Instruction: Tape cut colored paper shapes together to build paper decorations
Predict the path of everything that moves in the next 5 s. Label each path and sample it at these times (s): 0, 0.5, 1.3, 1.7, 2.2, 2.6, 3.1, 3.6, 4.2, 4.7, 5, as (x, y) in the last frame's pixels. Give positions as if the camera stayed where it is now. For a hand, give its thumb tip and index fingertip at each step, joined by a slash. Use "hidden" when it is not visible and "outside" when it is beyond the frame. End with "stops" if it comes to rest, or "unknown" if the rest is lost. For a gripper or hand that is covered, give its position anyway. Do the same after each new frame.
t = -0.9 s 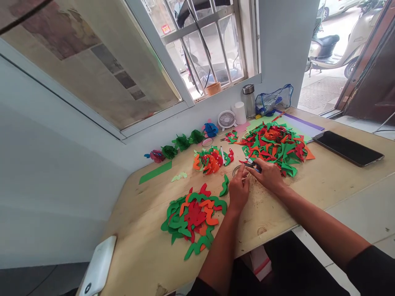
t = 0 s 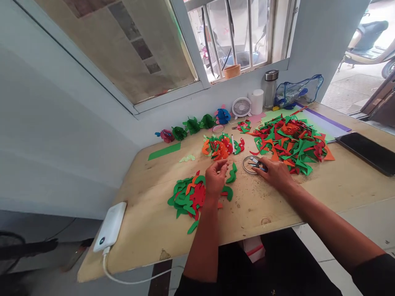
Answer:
small black scissors: (259, 164) (257, 167) (257, 167) (257, 166) (254, 157) (244, 150) (247, 151) (244, 157) (240, 160) (238, 163) (237, 163)
curved green paper cutout: (232, 173) (232, 173) (241, 172) (237, 172) (237, 167) (236, 158) (238, 162) (236, 165) (227, 159) stops
left hand: (227, 165)/(228, 161) (233, 182)/(232, 177) (236, 179)/(237, 177) (235, 175)/(232, 176) (235, 172)/(234, 174) (235, 168)/(235, 169) (234, 168)/(232, 161) (233, 167)/(233, 167) (226, 163)/(228, 158) stops
right hand: (253, 168)/(257, 162) (252, 171)/(256, 166) (251, 171)/(257, 167) (252, 170)/(256, 166) (247, 161)/(252, 166) (236, 150)/(241, 155) (241, 155)/(243, 155) (238, 160)/(240, 160) (235, 166)/(237, 167) (233, 168)/(236, 170) (233, 168)/(236, 171)

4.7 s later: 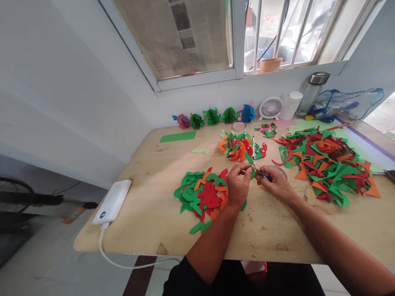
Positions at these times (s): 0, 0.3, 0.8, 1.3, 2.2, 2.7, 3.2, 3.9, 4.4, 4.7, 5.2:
curved green paper cutout: (251, 164) (251, 165) (251, 165) (249, 166) (251, 167) (252, 167) (254, 168) (260, 168) (259, 171) (260, 176) (260, 174)
small piece of white tape: (243, 173) (242, 173) (243, 174) (249, 167) (251, 168) (253, 168) (255, 169) (260, 173) stops
left hand: (250, 169)/(252, 166) (251, 170)/(252, 168) (250, 171)/(251, 171) (248, 170)/(249, 170) (249, 171)/(251, 172) (250, 171)/(252, 173) (252, 173)/(254, 174) (257, 177)/(260, 179) (256, 175)/(260, 174) (256, 176)/(260, 174) (258, 177)/(260, 179)
right hand: (256, 178)/(257, 180) (256, 178)/(257, 181) (258, 178)/(258, 180) (262, 171)/(265, 176) (266, 172)/(270, 171) (267, 174)/(270, 172) (268, 168)/(269, 170) (263, 172)/(265, 177) stops

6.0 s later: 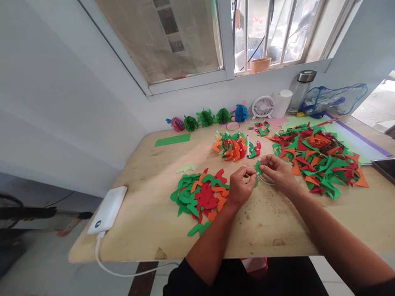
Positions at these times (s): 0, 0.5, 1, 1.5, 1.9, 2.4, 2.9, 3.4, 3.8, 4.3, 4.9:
curved green paper cutout: (257, 171) (252, 179) (252, 180) (254, 178) (256, 178) (258, 180) (260, 180) stops
left hand: (255, 176)/(257, 177) (250, 166)/(245, 165) (252, 169)/(256, 169) (249, 167)/(251, 162) (250, 168)/(253, 163) (252, 169)/(254, 163) (252, 169)/(255, 163) (252, 169)/(255, 165) (253, 169)/(254, 167) (259, 174)/(262, 168) (263, 178)/(264, 171)

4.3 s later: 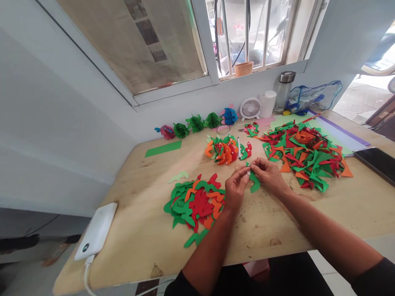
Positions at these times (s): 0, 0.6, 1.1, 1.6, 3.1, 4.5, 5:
curved green paper cutout: (254, 180) (253, 178) (248, 177) (250, 176) (244, 182) (247, 185) (246, 187)
left hand: (250, 175)/(252, 169) (254, 178)/(255, 171) (250, 176)/(252, 180) (251, 180)/(254, 182) (250, 182)/(255, 180) (247, 179)/(247, 177) (249, 177)/(244, 170)
right hand: (250, 166)/(252, 170) (251, 163)/(253, 167) (252, 165)/(254, 167) (251, 170)/(254, 172) (253, 174)/(253, 176) stops

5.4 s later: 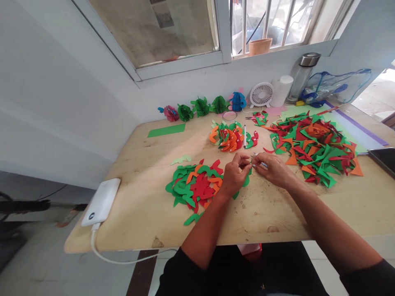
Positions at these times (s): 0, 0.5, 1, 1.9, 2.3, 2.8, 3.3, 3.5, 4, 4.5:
curved green paper cutout: (248, 176) (249, 167) (249, 168) (249, 172) (255, 167) (256, 167) (256, 167) stops
left hand: (251, 167)/(249, 159) (250, 165)/(248, 159) (250, 164)/(247, 158) (249, 160)/(245, 155) (253, 163)/(254, 169) stops
right hand: (256, 166)/(254, 168) (259, 166)/(253, 167) (261, 164)/(254, 161) (253, 162)/(253, 163) (258, 156)/(259, 160) (258, 155)/(261, 161) (259, 155)/(260, 161) (259, 155)/(259, 160) (258, 155)/(260, 162) (261, 152)/(258, 160)

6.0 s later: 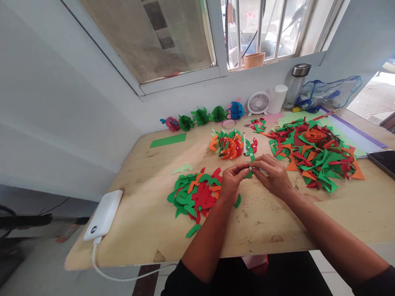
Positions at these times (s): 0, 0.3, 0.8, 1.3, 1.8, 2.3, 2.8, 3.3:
left hand: (251, 170)/(250, 165) (246, 166)/(247, 162) (248, 169)/(239, 154) (248, 170)/(245, 161) (248, 172)/(246, 158) stops

